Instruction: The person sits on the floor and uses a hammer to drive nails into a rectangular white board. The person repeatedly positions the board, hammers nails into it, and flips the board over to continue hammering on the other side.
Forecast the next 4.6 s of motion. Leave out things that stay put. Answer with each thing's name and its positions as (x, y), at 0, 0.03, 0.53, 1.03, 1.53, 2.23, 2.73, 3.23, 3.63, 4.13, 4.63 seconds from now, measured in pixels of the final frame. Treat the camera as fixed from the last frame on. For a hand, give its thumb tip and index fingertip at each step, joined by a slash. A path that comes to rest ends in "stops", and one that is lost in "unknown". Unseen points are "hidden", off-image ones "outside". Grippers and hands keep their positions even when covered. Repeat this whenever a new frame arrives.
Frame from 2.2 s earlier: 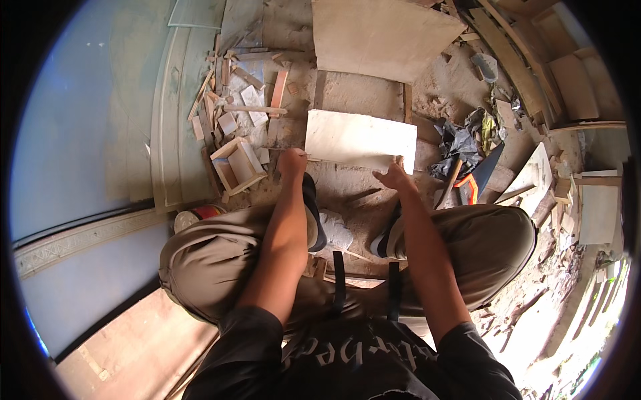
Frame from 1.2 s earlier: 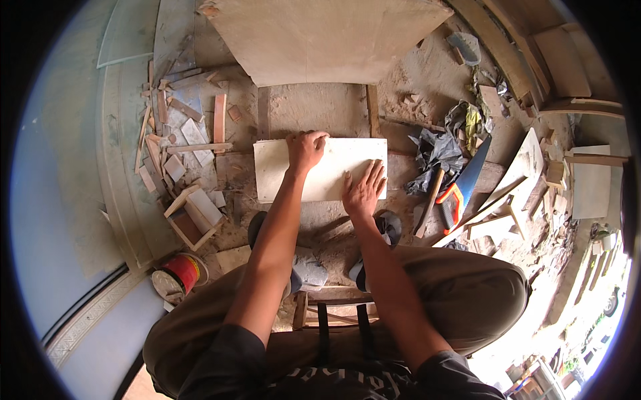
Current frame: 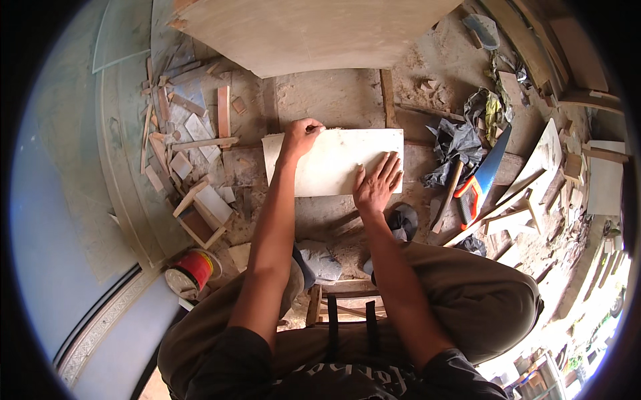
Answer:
left hand: (322, 127)/(320, 125) (323, 127)/(320, 125) (330, 121)/(324, 122) (307, 113)/(303, 117) (325, 124)/(323, 122) (298, 120)/(297, 120) (301, 118)/(300, 120) (311, 127)/(309, 127) (310, 125)/(308, 125) (326, 127)/(323, 124) (323, 116)/(319, 120)

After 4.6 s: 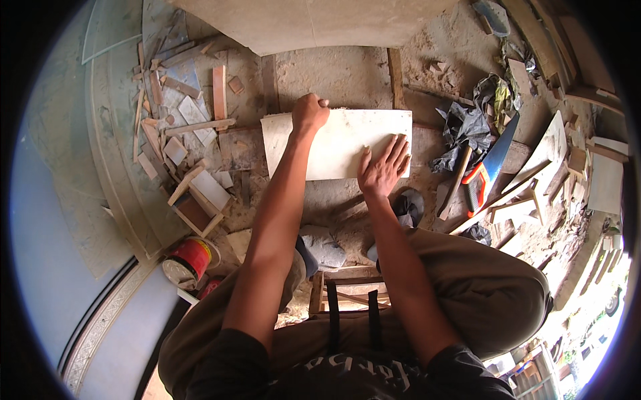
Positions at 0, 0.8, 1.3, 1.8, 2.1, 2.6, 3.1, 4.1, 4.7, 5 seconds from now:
wooden frame with white board and plywood panel: (337, 144) (339, 141) (336, 142) (336, 142) (336, 144) (338, 142) (339, 138) (341, 138) (351, 8) hidden
left hand: (326, 100)/(322, 104) (286, 141)/(262, 142) (283, 146)/(260, 147) (284, 142)/(263, 143) (283, 144)/(261, 145) (292, 163)/(267, 165) (325, 156)/(319, 130) (308, 170)/(316, 141) (276, 50)/(271, 13) unknown

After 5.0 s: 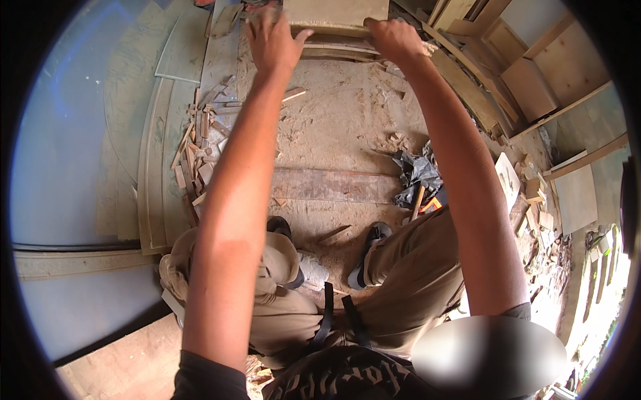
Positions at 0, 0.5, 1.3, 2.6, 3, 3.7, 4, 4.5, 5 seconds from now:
wooden frame with white board and plywood panel: (335, 33) (329, 50) (322, 102) (330, 59) outside outside outside outside (351, 31)
left hand: (308, 27)/(289, 13) (285, 64)/(320, 57) (313, 97)/(322, 96) (297, 65)/(324, 63) (286, 60)/(275, 64) (307, 52)/(304, 52) (287, 2)/(292, 19) outside/(309, 22) (287, 8)/(302, 31)
right hand: (371, 36)/(374, 26) (376, 54)/(364, 43) (352, 128)/(343, 98) (360, 60)/(360, 56) outside outside outside (361, 17)/outside (449, 73)/(469, 72)

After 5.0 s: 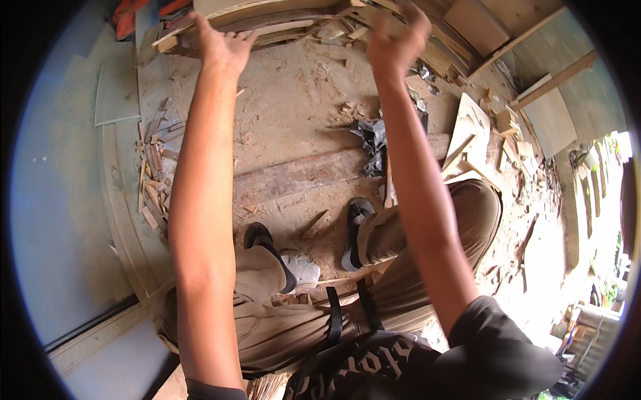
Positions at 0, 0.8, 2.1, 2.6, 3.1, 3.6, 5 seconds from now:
wooden frame with white board and plywood panel: (265, 14) (300, 144) (329, 161) stops
claw hammer with wooden handle: (388, 186) (394, 166) (322, 118) (439, 86) (483, 124) (483, 127) (408, 61)
left hand: (190, 15)/(218, 31) (247, 173)/(262, 144) (315, 104)/(320, 115) (371, 23)/(376, 39) (430, 95)/(422, 106) (438, 99)/(430, 109) (382, 65)/(383, 80)
right hand: (389, 26)/(412, 20) (376, 170)/(390, 174) (324, 126)/(317, 126) (485, 58)/(472, 55) (436, 164)/(435, 168) (422, 175)/(422, 177) (377, 140)/(378, 136)

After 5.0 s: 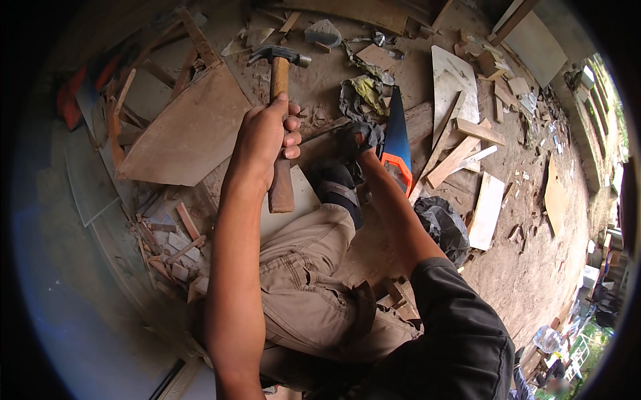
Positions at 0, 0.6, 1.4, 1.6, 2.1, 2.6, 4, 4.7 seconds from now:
claw hammer with wooden handle: (280, 122) (272, 129) (286, 134) (299, 127) (316, 114) (289, 122) (277, 115) (270, 137)
left hand: (287, 94)/(299, 110) (276, 99)/(289, 113) (292, 102)/(303, 116) (304, 98)/(314, 113) (299, 94)/(311, 109) (294, 90)/(303, 107) (285, 86)/(295, 96) (273, 111)/(281, 128)
right hand: (347, 136)/(348, 131) (350, 138)/(351, 130) (357, 149)/(356, 139) (364, 151)/(363, 141) (375, 144)/(376, 144) (390, 149)/(384, 144) (453, 248)/(449, 247) (434, 223)/(434, 222)

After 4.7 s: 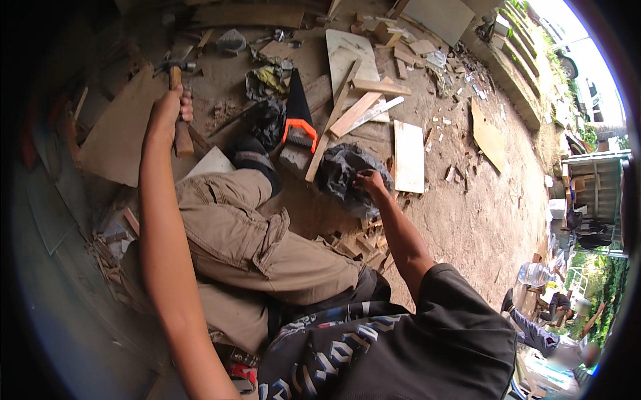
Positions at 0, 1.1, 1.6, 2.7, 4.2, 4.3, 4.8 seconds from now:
claw hammer with wooden handle: (179, 104) (121, 135) (141, 191) (148, 226) (156, 162) (146, 155) (147, 158)
left hand: (180, 86)/(186, 95) (154, 117)/(161, 120) (173, 172)/(174, 169) (166, 210)/(161, 210) (178, 215)/(173, 211) (170, 221)/(170, 215) (148, 263)/(150, 253)
right hand: (354, 174)/(355, 174) (171, 94)/(172, 87) (173, 151)/(170, 153) (183, 207)/(190, 200) (180, 153)/(186, 173) (169, 141)/(175, 159) (161, 148)/(168, 153)

